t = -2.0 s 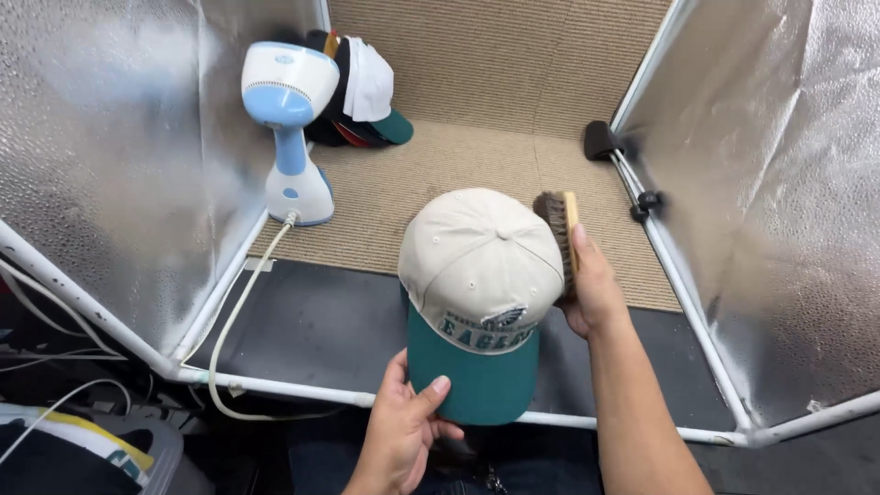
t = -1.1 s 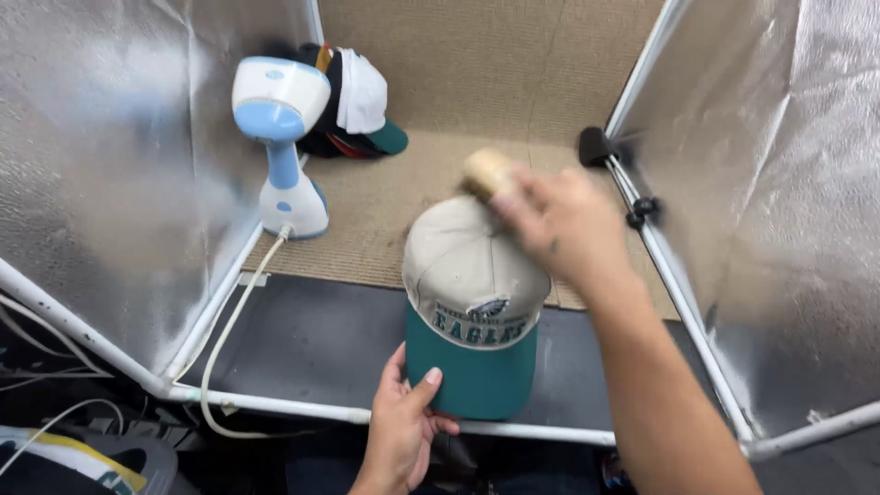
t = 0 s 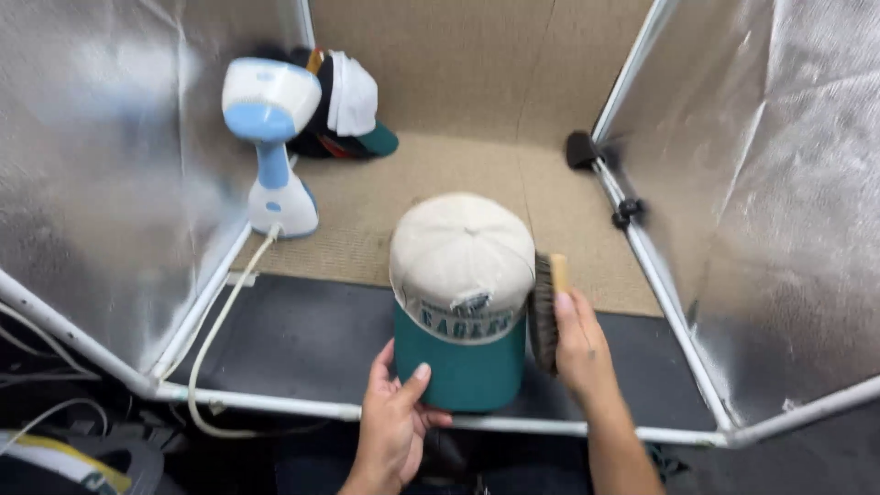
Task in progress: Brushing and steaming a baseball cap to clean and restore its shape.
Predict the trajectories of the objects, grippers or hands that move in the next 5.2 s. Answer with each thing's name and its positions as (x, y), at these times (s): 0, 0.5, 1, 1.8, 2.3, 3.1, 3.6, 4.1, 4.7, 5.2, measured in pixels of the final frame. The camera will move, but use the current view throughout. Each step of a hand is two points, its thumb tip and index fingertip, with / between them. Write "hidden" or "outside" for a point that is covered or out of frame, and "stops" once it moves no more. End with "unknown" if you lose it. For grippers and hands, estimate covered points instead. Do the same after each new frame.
beige and teal Eagles baseball cap: (462, 300) (460, 305) (459, 307) (458, 325) (460, 314) (461, 305) (466, 302) (461, 304) stops
wooden bristle brush: (547, 309) (540, 268) (501, 219) (517, 225) (513, 193) (404, 214) hidden hidden (394, 245) (385, 268)
left hand: (420, 370)/(405, 342) (416, 372)/(402, 344) (463, 313)/(427, 245) (503, 251)/(525, 231) (505, 206)/(520, 191) (393, 214)/(383, 219) (389, 220)/(383, 224) (424, 199)/(418, 202) (394, 262)/(382, 249) (387, 282)/(374, 259)
right hand: (566, 301)/(552, 293) (520, 229)/(530, 250) (476, 258)/(531, 215) (477, 302)/(484, 269) (474, 301)/(478, 267) (468, 296)/(475, 262) (471, 293)/(479, 260) stops

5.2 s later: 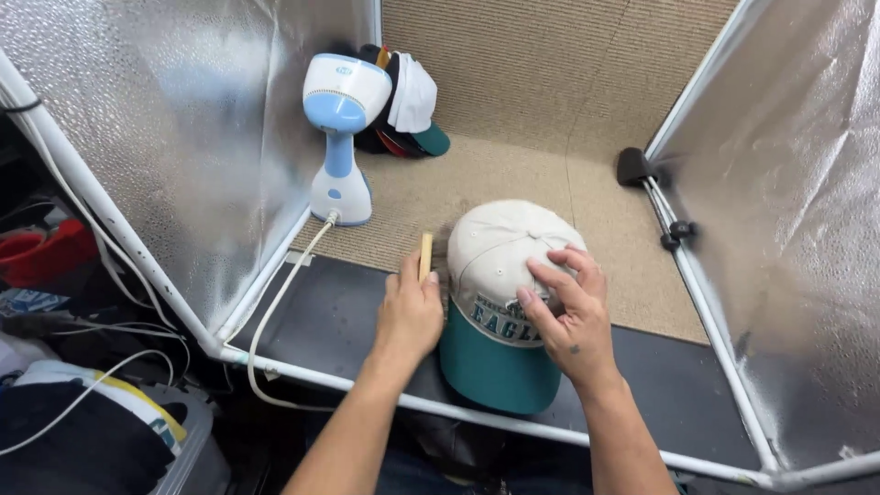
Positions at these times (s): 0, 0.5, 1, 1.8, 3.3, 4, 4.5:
beige and teal Eagles baseball cap: (506, 305) (505, 305) (508, 303) (508, 306) (505, 300) (512, 301) (520, 293)
wooden bristle brush: (430, 264) (460, 210) (450, 216) (534, 201) (500, 306) (521, 203) (582, 221)
left hand: (432, 277)/(421, 254) (468, 234)/(461, 203) (445, 231)/(443, 219) (535, 189)/(534, 188) (500, 325)/(508, 291) (534, 312)/(523, 288) (520, 259)/(501, 272)
right hand: (518, 291)/(528, 263) (517, 294)/(528, 264) (514, 295)/(526, 263) (515, 294)/(527, 263) (524, 330)/(502, 263) (534, 233)/(532, 197) (584, 207)/(581, 214)

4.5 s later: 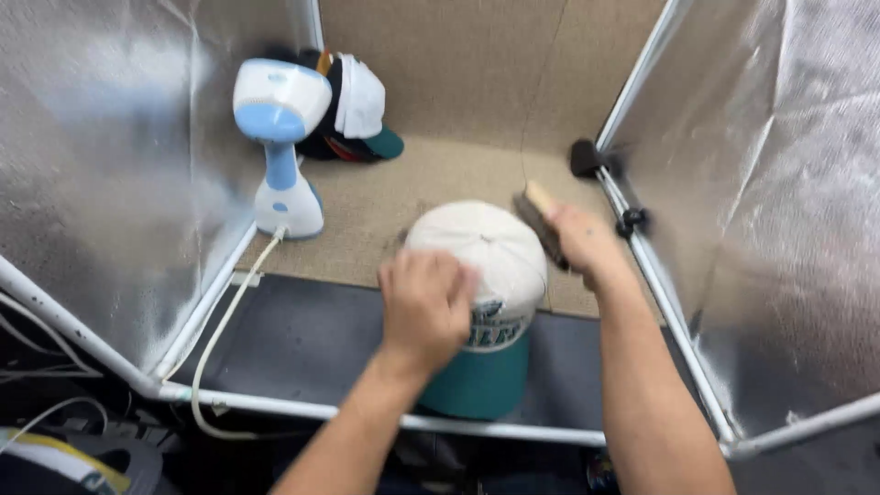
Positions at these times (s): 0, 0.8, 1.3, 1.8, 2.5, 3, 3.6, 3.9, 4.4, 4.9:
beige and teal Eagles baseball cap: (481, 305) (472, 305) (473, 303) (481, 299) (478, 295) (477, 299) (481, 293) stops
wooden bristle brush: (540, 223) (562, 258) (522, 268) (438, 349) (461, 356) (559, 325) (554, 256) (535, 281) (491, 348) (572, 315)
left hand: (477, 271)/(460, 285) (445, 210)/(453, 205) (454, 211)/(463, 208) (447, 225)/(461, 215) (444, 225)/(457, 214) (448, 221)/(457, 206) (446, 226)/(453, 211) (448, 226)/(455, 211) (436, 223)/(451, 209) (438, 221)/(452, 205)
right hand: (540, 210)/(540, 215) (567, 252)/(574, 235) (520, 307)/(538, 264) (446, 383)/(433, 350) (485, 381)/(476, 362) (576, 341)/(567, 316) (554, 285)/(568, 259) (535, 314)/(553, 278) (507, 383)/(495, 351) (579, 349)/(587, 321)

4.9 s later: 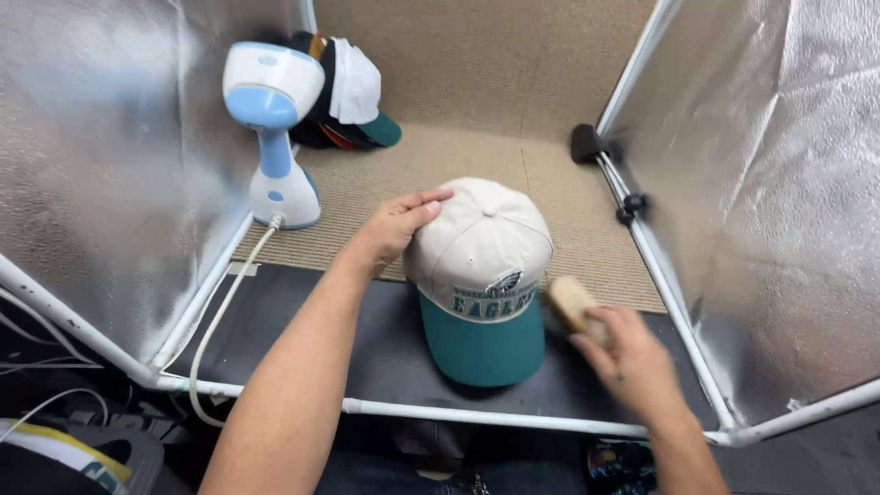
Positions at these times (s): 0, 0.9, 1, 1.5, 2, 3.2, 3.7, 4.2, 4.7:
beige and teal Eagles baseball cap: (480, 279) (478, 281) (476, 261) (477, 252) (473, 248) (461, 213) stops
wooden bristle brush: (573, 308) (635, 319) stops
blue and white handheld steamer: (275, 139) (275, 139) (275, 139) (275, 139) (275, 139) (353, 120) (393, 97) (440, 102) (380, 95)
left hand: (436, 212)/(450, 196) (415, 204)/(411, 195) (419, 180)/(418, 171) (421, 178)/(427, 179) (417, 171)/(426, 183) (374, 130)/(361, 105) (422, 126)/(417, 117) (483, 139)/(480, 126) (413, 130)/(410, 120)
right hand: (581, 343)/(589, 314) (543, 213)/(526, 224) (547, 197)/(533, 213) (522, 163)/(513, 164) (514, 181)/(498, 179) (455, 219)/(465, 184) (451, 235)/(460, 199) stops

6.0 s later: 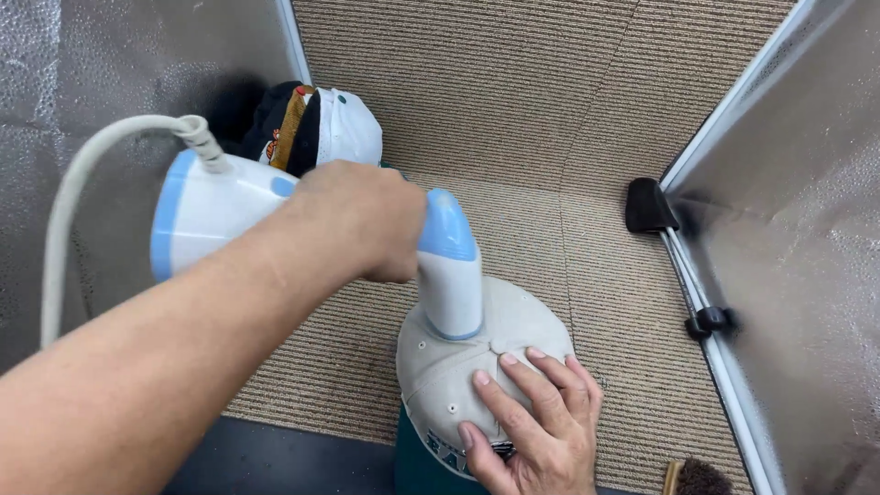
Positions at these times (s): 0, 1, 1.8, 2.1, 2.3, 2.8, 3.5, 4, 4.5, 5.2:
blue and white handheld steamer: (323, 227) (268, 310) (304, 420) (321, 420) (322, 446) (303, 437) (330, 315) (321, 339) (314, 353) (291, 391)
left hand: (386, 257)/(380, 239) (333, 308)/(319, 280) (339, 414)/(319, 376) (357, 398)/(360, 394) (356, 432)/(356, 432) (335, 437)/(342, 415) (358, 320)/(358, 319) (354, 338)/(350, 341) (348, 345)/(348, 337) (321, 392)/(314, 342)
right hand: (462, 431)/(475, 381) (476, 414)/(484, 365) (503, 330)/(496, 297) (508, 327)/(500, 298) (510, 326)/(502, 297) (511, 328)/(504, 300) (506, 327)/(498, 300) (508, 326)/(500, 298) (500, 328)/(493, 299) (494, 329)/(499, 289)

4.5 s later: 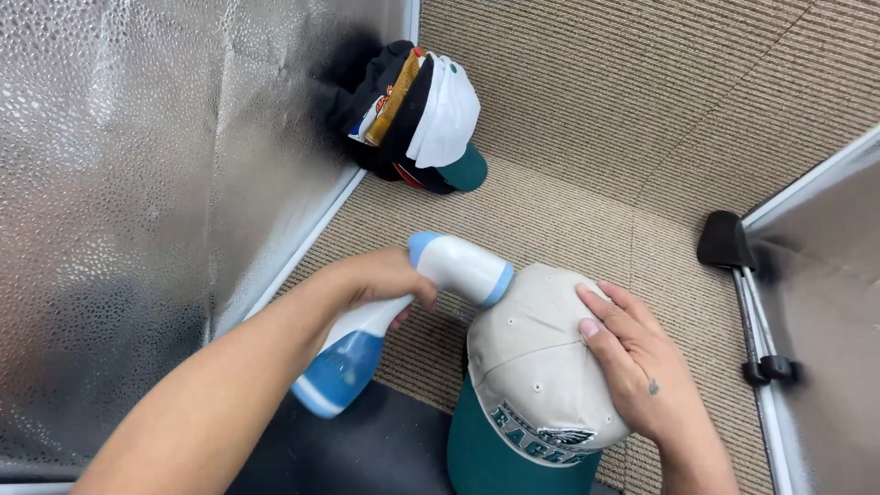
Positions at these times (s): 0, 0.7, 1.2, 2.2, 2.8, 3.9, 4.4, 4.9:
beige and teal Eagles baseball cap: (536, 380) (538, 384) (545, 393) (543, 400) (552, 397) (545, 402) (542, 408) (595, 364)
blue and white handheld steamer: (389, 305) (370, 335) (465, 208) (538, 197) (498, 170) (362, 234) (458, 301) (429, 390)
left hand: (426, 307)/(422, 299) (402, 343)/(397, 294) (507, 244)/(504, 225) (583, 264)/(584, 233) (536, 247)/(536, 211) (417, 261)/(403, 215) (489, 283)/(496, 286) (445, 387)/(464, 347)
right hand: (589, 328)/(579, 299) (585, 327)/(588, 290) (622, 340)/(624, 288) (674, 341)/(680, 313) (690, 338)/(723, 302) (676, 341)/(683, 303) outside/(589, 492) (706, 377)/(678, 328)

